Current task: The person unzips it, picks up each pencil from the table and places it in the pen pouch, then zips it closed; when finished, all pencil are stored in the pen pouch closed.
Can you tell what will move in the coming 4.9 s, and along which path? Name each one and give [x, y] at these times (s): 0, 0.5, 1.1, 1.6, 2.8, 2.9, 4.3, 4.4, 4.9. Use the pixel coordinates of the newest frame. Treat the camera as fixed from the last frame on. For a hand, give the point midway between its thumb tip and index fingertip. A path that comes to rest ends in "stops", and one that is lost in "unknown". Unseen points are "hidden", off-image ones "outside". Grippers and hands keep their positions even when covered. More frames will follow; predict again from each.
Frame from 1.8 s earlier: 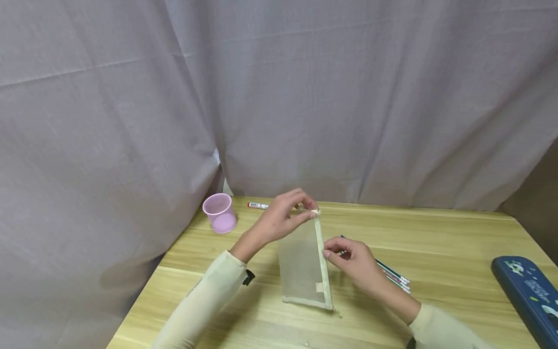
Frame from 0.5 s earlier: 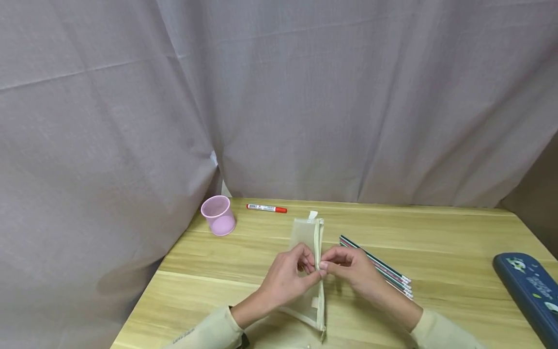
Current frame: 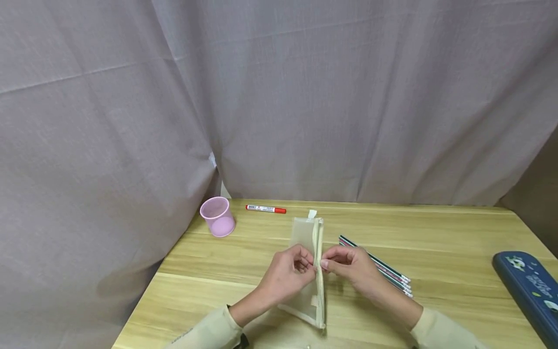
translucent mesh zipper pen pouch: [309, 271] [310, 272] [314, 279] [313, 282] stops
dark striped pencil: [374, 258] [374, 258] [374, 258] [374, 258] [374, 258] [374, 258] [378, 250] [375, 245] [346, 234]
left hand: [323, 267] [311, 261] [303, 264] [309, 266] [311, 264] [310, 263] [313, 264] stops
right hand: [330, 262] [339, 261] [348, 270] [361, 245] [378, 250] [377, 251] [377, 243] [374, 237] [352, 221]

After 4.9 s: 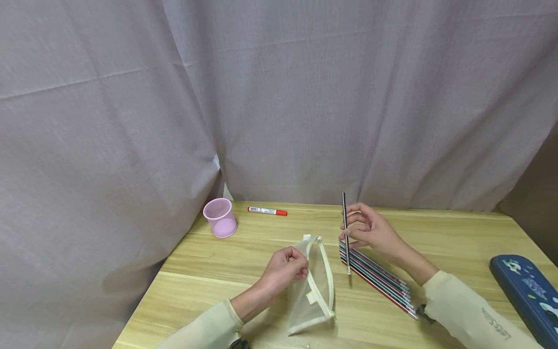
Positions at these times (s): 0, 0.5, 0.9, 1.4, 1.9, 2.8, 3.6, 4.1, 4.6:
dark striped pencil: [346, 234] [329, 250] [325, 261] [322, 263] [320, 261] [318, 259] hidden hidden hidden
right hand: [352, 222] [339, 239] [333, 252] [329, 255] [327, 255] [325, 255] [358, 236] [375, 245] [377, 255]

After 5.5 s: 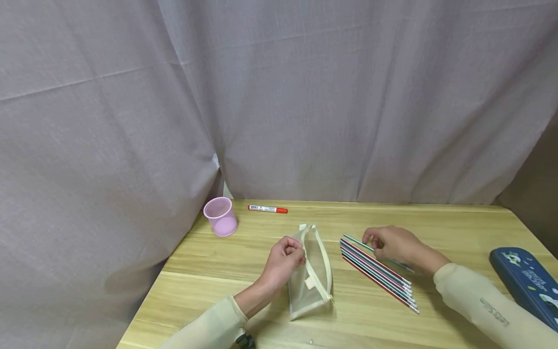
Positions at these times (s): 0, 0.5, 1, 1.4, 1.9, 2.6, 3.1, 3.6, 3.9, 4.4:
light blue striped pencil: [378, 253] [381, 250] [365, 237] [348, 228] [329, 253] [320, 258] [317, 259] hidden hidden hidden
right hand: [378, 248] [379, 245] [367, 230] [357, 222] [336, 246] [325, 257] [325, 258] [342, 242] [355, 237] [372, 245]

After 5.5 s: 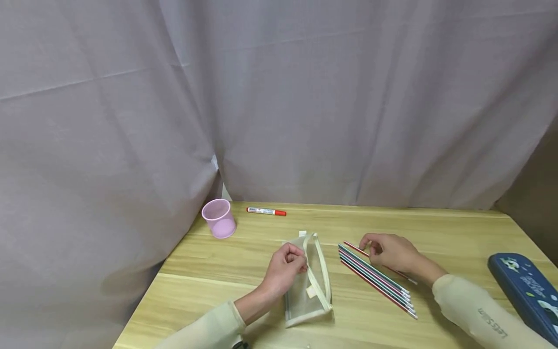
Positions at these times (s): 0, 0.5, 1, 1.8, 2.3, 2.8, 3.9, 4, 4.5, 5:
red striped pencil: [378, 262] [379, 260] [377, 249] [332, 249] [330, 251] [326, 261] hidden hidden hidden hidden
right hand: [375, 253] [374, 251] [370, 241] [341, 235] [337, 236] [332, 247] [342, 245] [350, 243] [373, 254] [374, 259]

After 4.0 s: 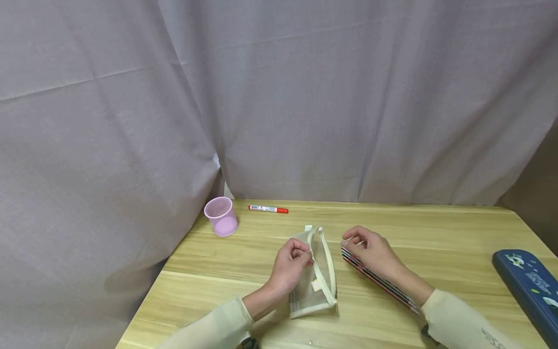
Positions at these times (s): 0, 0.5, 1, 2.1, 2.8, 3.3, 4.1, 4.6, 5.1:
teal striped pencil: [376, 265] [376, 265] [376, 265] [370, 240] [331, 247] [323, 256] hidden hidden hidden
right hand: [351, 240] [375, 251] [376, 257] [367, 233] [339, 241] [329, 253] [332, 244] [368, 234] [375, 253]

